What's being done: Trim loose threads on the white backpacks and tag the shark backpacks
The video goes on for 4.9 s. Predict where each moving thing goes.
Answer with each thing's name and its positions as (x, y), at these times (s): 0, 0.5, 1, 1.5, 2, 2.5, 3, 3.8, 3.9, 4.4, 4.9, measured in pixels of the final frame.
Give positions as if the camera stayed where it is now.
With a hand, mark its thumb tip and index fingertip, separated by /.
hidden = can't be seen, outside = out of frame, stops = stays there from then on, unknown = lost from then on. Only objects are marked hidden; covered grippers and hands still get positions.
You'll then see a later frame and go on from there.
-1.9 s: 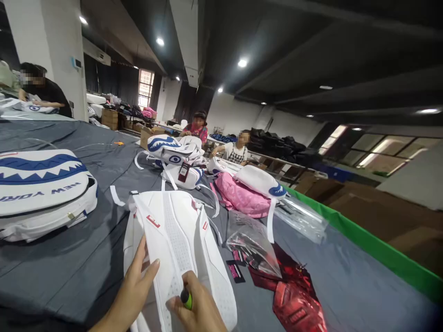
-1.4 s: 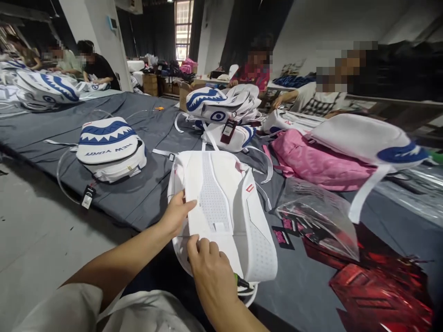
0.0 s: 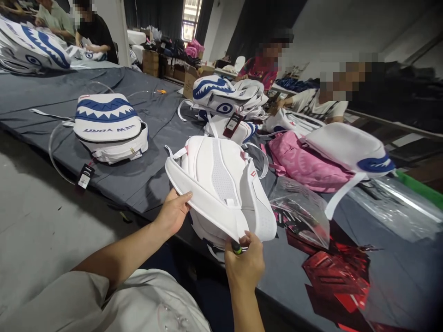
white backpack: (218, 192) (221, 187) (222, 189) (219, 194) (222, 192) (211, 202) (210, 202) (214, 221) (212, 220) (215, 227) (222, 226)
green thread trimmer pen: (237, 247) (237, 238) (232, 247) (239, 269) (248, 293) (258, 250) (268, 243) (270, 217) (266, 215) (264, 235) (260, 238)
left hand: (194, 192)/(190, 179) (218, 185)/(209, 169) (178, 189)/(181, 183) (169, 204)/(165, 197) (228, 240)/(230, 216) (192, 248)/(206, 231) (181, 269)/(192, 243) outside/(233, 315) outside/(232, 314) (241, 188)/(229, 179) (224, 191)/(211, 177)
right hand: (234, 238)/(242, 232) (235, 229)/(239, 216) (235, 242)/(238, 220) (229, 281)/(219, 255) (242, 279)/(247, 260) (261, 232)/(254, 230) (258, 227)/(247, 224) (259, 213)/(266, 214) (258, 216)/(265, 218) (261, 224)/(259, 226) (262, 231)/(258, 231)

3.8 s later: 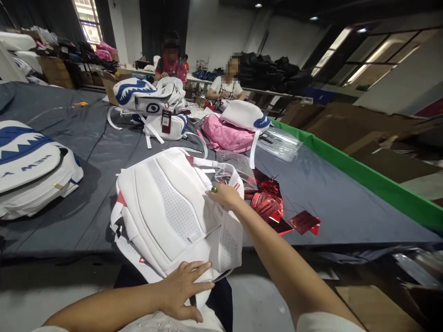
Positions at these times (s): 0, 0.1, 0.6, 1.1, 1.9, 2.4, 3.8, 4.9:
white backpack: (176, 217) (175, 216) (171, 225) (178, 220) (183, 218) (181, 209) (176, 205) (177, 210)
green thread trimmer pen: (214, 190) (211, 189) (210, 207) (209, 211) (236, 223) (243, 211) (234, 205) (232, 204)
left hand: outside/(217, 284) outside/(216, 284) (177, 180)/(167, 176) (167, 189)/(153, 181) (206, 210)/(205, 207) (209, 208)/(205, 210) (204, 207)/(205, 209) (203, 206)/(203, 209)
right hand: (206, 191)/(211, 189) (206, 193)/(212, 192) (205, 201)/(205, 202) (208, 205)/(207, 206) (233, 221)/(233, 225) (232, 209)/(231, 203) (219, 202)/(221, 206) (218, 200)/(219, 205)

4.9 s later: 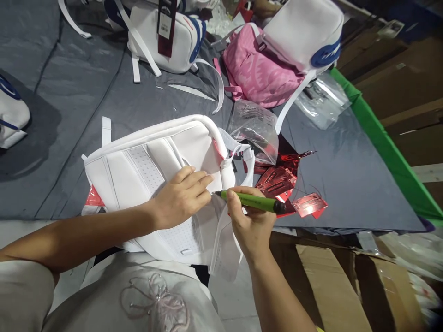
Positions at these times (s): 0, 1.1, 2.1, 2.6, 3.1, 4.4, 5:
white backpack: (163, 192) (169, 207) (134, 258) (143, 234) (148, 222) (150, 210) (148, 208)
green thread trimmer pen: (251, 201) hidden (168, 248) (170, 242) (176, 216) (179, 202) (175, 195)
left hand: (202, 191)/(202, 194) (190, 184)/(180, 170) (102, 201)/(114, 183) (156, 182)/(190, 136) (161, 174)/(187, 141) (165, 162)/(189, 135) (163, 159)/(188, 136)

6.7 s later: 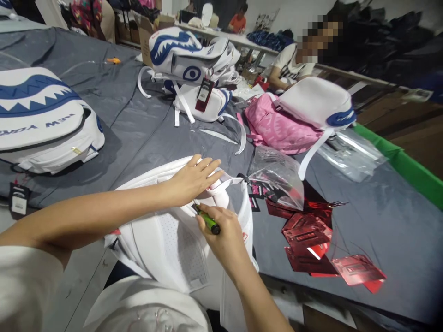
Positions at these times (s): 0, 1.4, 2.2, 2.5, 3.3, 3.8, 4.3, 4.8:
white backpack: (181, 232) (176, 233) (186, 246) (186, 247) (186, 244) (187, 237) (188, 234) (190, 231)
green thread trimmer pen: (207, 219) (198, 220) (204, 226) (201, 220) (198, 215) (197, 209) stops
left hand: (200, 186)/(219, 175) (196, 194)/(219, 176) (175, 185)/(208, 164) (174, 189)/(210, 163) (173, 182)/(210, 164) (176, 181)/(207, 160) (176, 180)/(201, 157) (175, 180)/(202, 157)
right hand: (195, 217)/(192, 209) (196, 218)/(192, 215) (199, 220)/(196, 214) (192, 215)/(191, 206) (190, 212)/(191, 200) (190, 209)/(188, 199) (191, 211)/(190, 200) (188, 205)/(187, 196)

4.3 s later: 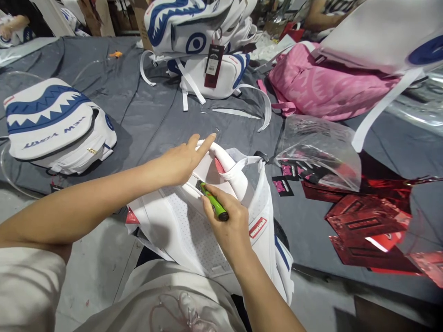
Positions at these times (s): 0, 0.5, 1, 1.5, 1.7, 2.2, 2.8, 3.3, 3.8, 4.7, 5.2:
green thread trimmer pen: (213, 201) (213, 197) (217, 200) (206, 191) (206, 192) (208, 193) (220, 202) (213, 196) (211, 195) (204, 192) (205, 201)
right hand: (204, 198)/(203, 187) (201, 192)/(199, 183) (208, 197)/(207, 186) (199, 189)/(196, 180) (199, 189)/(196, 180) (198, 189)/(196, 179) (209, 197)/(207, 188) (205, 194)/(202, 185) (201, 191)/(198, 183) (199, 186)/(194, 177) (202, 194)/(198, 189)

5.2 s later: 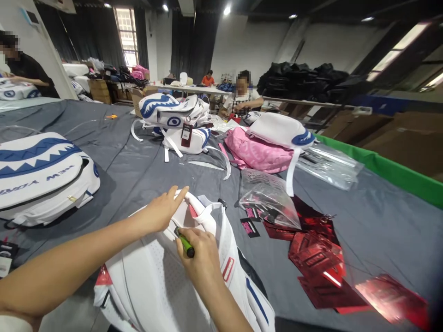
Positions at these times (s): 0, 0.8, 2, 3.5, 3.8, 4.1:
white backpack: (176, 272) (182, 270) (186, 270) (179, 267) (180, 272) (177, 274)
green thread trimmer pen: (185, 243) (182, 234) (195, 242) (260, 227) (279, 236) (288, 226)
small black and pink tag: (250, 228) (250, 228) (250, 228) (251, 224) (260, 227) (260, 215)
right hand: (182, 236)/(178, 232) (177, 231)/(174, 223) (180, 236)/(177, 229) (253, 230)/(260, 228) (262, 226)/(267, 230) (268, 216)/(271, 218)

